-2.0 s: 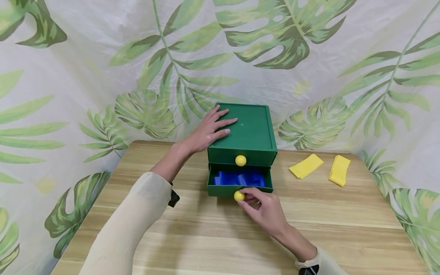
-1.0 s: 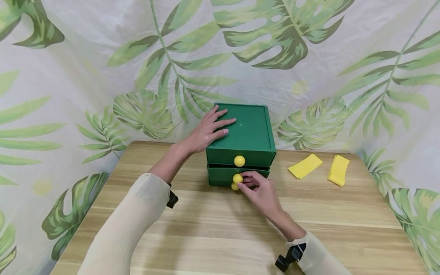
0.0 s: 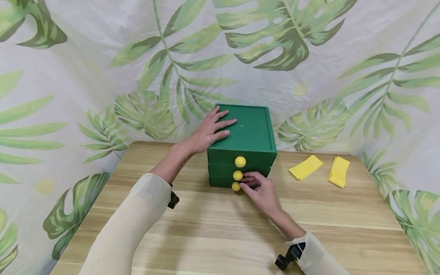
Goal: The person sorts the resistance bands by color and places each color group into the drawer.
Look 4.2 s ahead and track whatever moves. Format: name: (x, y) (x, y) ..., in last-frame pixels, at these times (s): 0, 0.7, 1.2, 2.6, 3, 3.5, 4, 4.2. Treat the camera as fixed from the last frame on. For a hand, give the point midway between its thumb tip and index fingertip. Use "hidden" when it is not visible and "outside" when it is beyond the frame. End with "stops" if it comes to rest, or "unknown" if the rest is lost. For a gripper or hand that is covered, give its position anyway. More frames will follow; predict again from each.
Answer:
green drawer with yellow knob: (236, 183) (237, 183) (237, 183) (236, 193) (236, 198) (236, 202) (237, 207) (237, 208)
right hand: (232, 181) (230, 187) (228, 187) (227, 200) (226, 207) (226, 213) (228, 220) (229, 220)

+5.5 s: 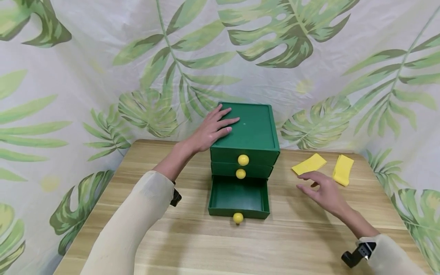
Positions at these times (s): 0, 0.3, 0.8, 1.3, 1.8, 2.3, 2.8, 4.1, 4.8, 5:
yellow resistance band: (309, 164) (309, 164) (309, 164) (307, 167) (307, 167) (306, 168) (304, 168) (306, 165) (293, 170) (284, 174)
right hand: (289, 182) (299, 173) (305, 166) (306, 163) (304, 162) (304, 163) (306, 164) (303, 159) (291, 165) (284, 169)

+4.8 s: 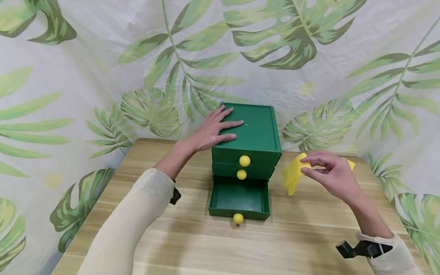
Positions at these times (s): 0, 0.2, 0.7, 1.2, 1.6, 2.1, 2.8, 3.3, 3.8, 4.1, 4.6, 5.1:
yellow resistance band: (295, 171) (286, 175) (265, 182) (240, 187) (224, 189) (226, 194) (233, 199) (239, 203) stops
right hand: (292, 166) (286, 170) (265, 179) (237, 184) (219, 188) (224, 192) (235, 196) (245, 194) (264, 190) (277, 189) (300, 185) (314, 184)

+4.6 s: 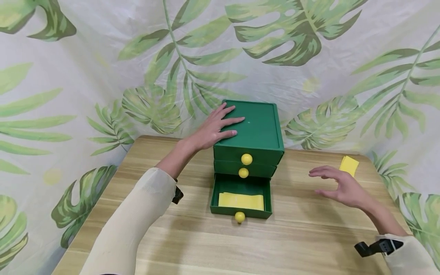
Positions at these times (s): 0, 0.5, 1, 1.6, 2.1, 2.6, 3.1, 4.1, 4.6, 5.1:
yellow resistance band: (349, 167) (349, 167) (349, 167) (347, 172) (347, 172) (342, 173) (337, 174) (325, 176) (320, 176) (311, 177)
right hand: (302, 184) (317, 182) (328, 182) (333, 182) (333, 180) (326, 177) (319, 176) (316, 171) (316, 167) (306, 167)

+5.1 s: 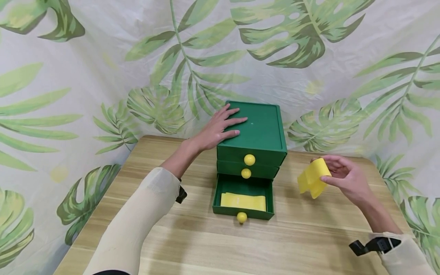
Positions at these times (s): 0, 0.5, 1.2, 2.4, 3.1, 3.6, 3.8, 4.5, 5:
yellow resistance band: (314, 178) (303, 182) (277, 184) (236, 195) (246, 196) stops
right hand: (309, 169) (294, 175) (270, 175) (229, 194) (237, 199) (238, 218) (238, 222) (234, 219) (234, 214)

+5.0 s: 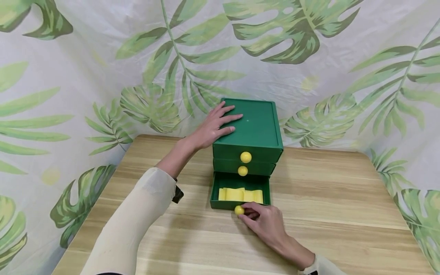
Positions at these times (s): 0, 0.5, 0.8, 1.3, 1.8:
green drawer with yellow knob: (240, 204) (240, 195) (240, 188) (241, 181) (241, 178)
right hand: (231, 212) (231, 202) (232, 194) (232, 187) (233, 183)

